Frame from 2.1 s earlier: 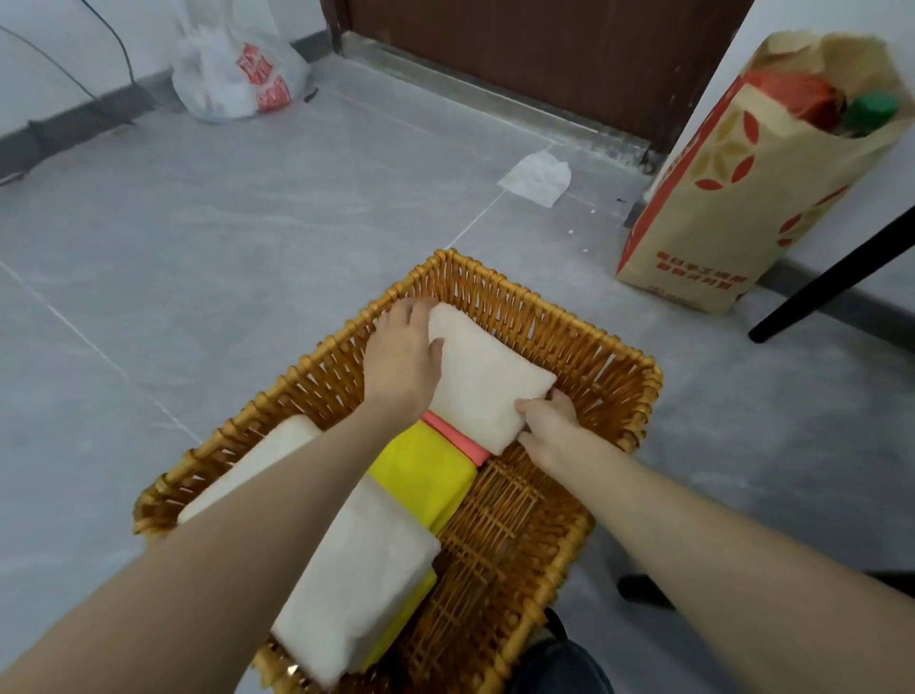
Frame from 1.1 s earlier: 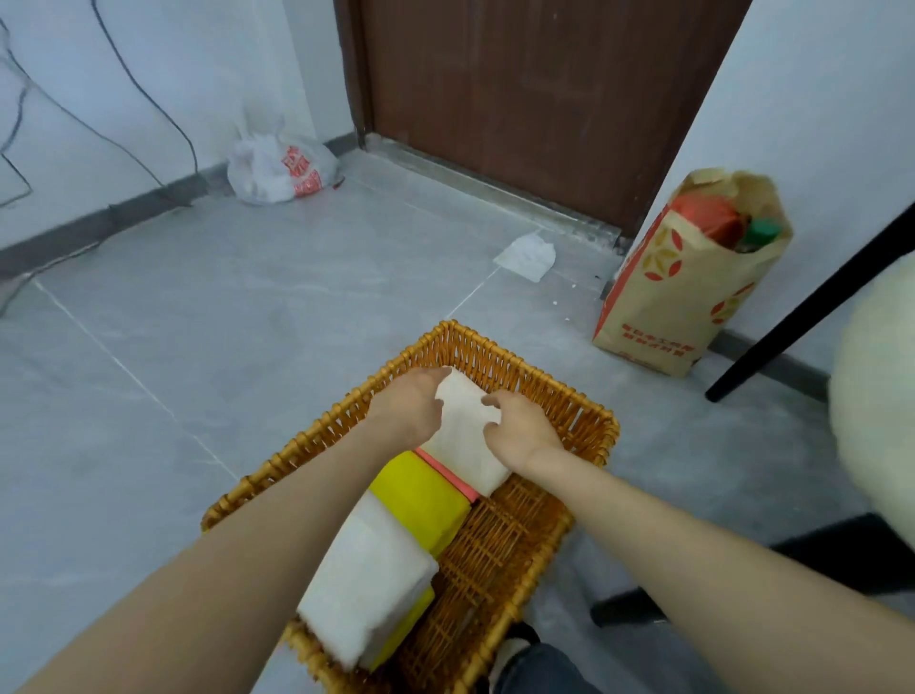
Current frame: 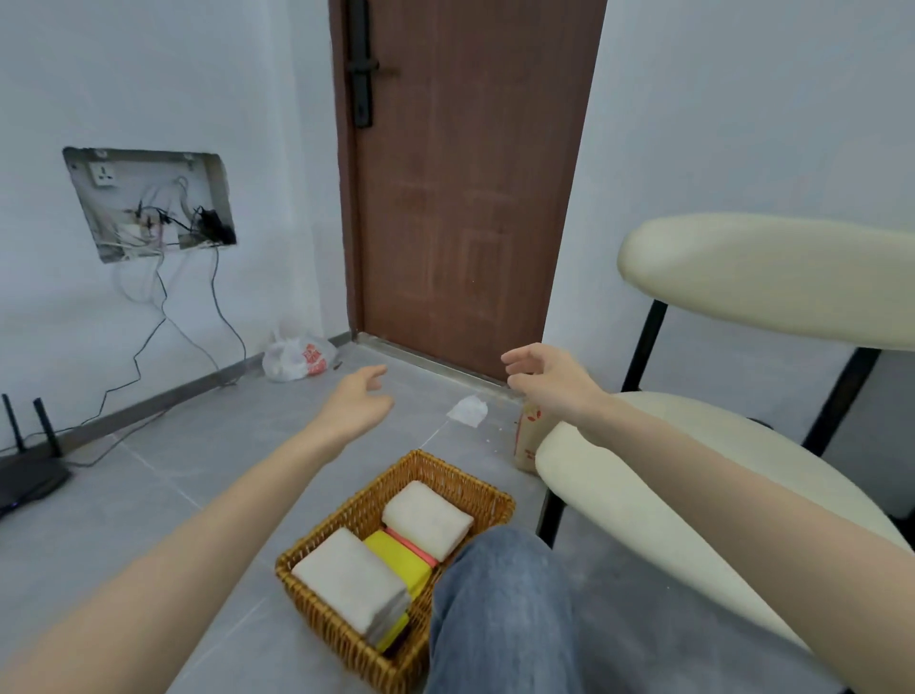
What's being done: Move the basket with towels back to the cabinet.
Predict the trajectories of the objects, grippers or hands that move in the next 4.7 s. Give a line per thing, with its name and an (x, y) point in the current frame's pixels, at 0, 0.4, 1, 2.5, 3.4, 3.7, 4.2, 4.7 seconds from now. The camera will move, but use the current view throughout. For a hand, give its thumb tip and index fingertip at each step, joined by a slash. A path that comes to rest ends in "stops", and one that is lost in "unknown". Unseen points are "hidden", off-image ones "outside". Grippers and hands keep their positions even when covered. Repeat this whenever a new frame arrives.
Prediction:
folded white towel: (427, 519) (427, 519) (427, 519) (423, 502) (468, 209) (544, 161) (782, 133) outside
wicker basket: (397, 561) (397, 561) (397, 561) (399, 538) (419, 171) (483, 91) (693, 35) outside
left hand: (387, 397)/(384, 364) (378, 385)/(375, 350) (336, 456)/(323, 438) (307, 573)/(270, 574) (215, 126)/(159, 112) (283, 40)/(252, 48) (497, 21)/(474, 30) outside
right hand: (514, 377)/(501, 357) (513, 372)/(498, 354) (440, 417)/(430, 405) (457, 466)/(449, 452) (529, 172)/(515, 163) (617, 105)/(602, 91) outside outside

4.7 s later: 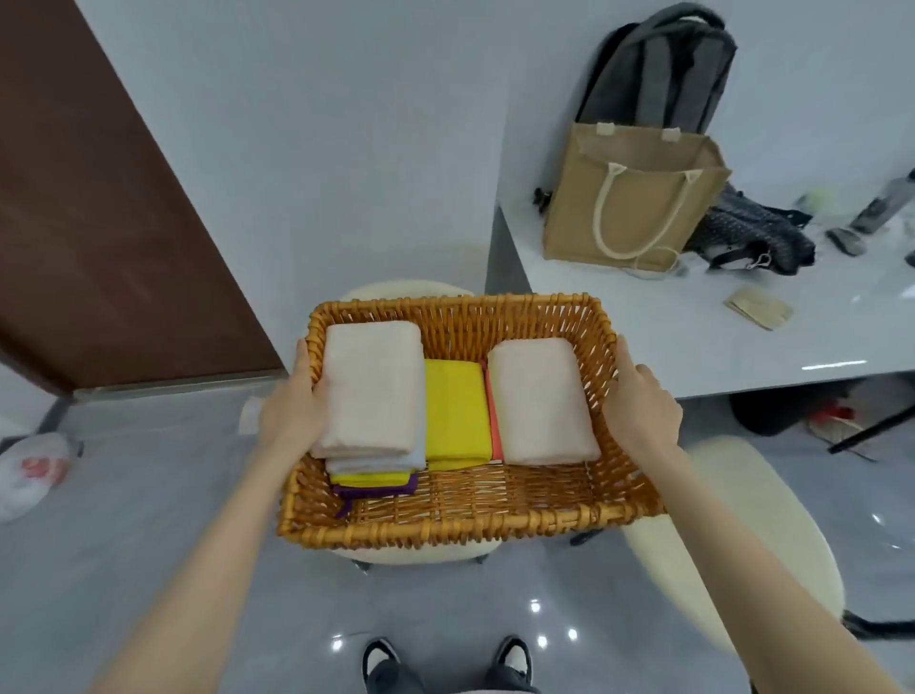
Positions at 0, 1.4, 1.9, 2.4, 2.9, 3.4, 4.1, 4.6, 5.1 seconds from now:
folded white towel: (542, 401) outside outside outside outside outside outside outside outside
wicker basket: (465, 422) outside outside outside outside outside outside outside outside
left hand: (327, 368)/(302, 332) (879, 426)/(865, 366) outside outside outside outside outside outside outside
right hand: (621, 377)/(629, 331) outside outside outside outside outside outside outside outside

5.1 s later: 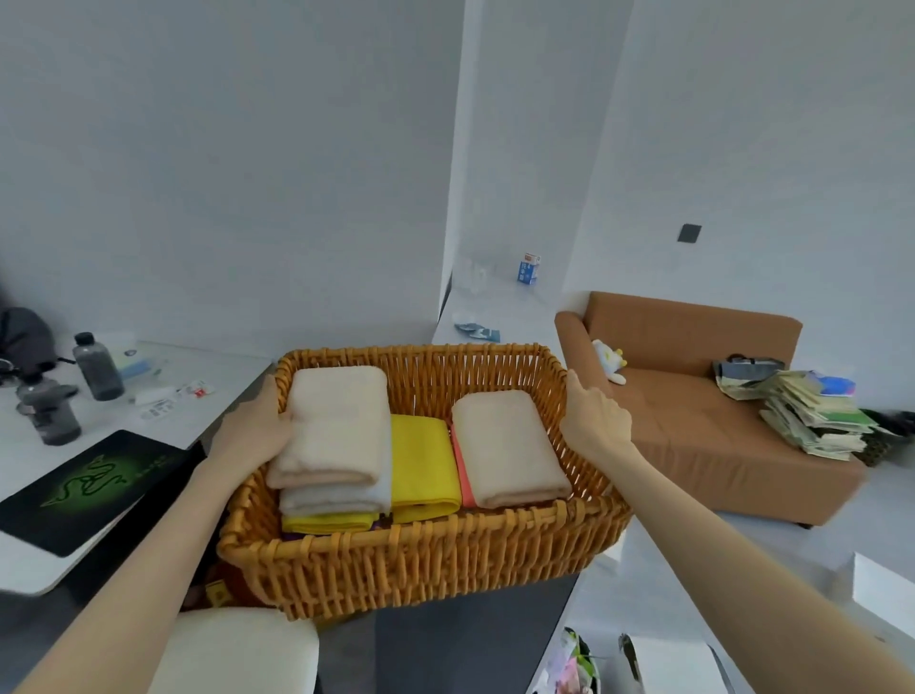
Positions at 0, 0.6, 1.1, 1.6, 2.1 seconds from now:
folded white towel: (509, 445) (513, 399) (534, 372) (562, 369) (560, 362)
wicker basket: (422, 472) (451, 429) (509, 420) (553, 410) (553, 401)
left hand: (290, 405)/(278, 378) (330, 384)/(313, 365) (385, 424)/(346, 393) (496, 426)/(432, 410) (516, 416)/(452, 418)
right hand: (582, 406)/(574, 363) (558, 364)/(549, 345) (530, 395)/(516, 401) (579, 371)/(583, 398) (589, 356)/(590, 375)

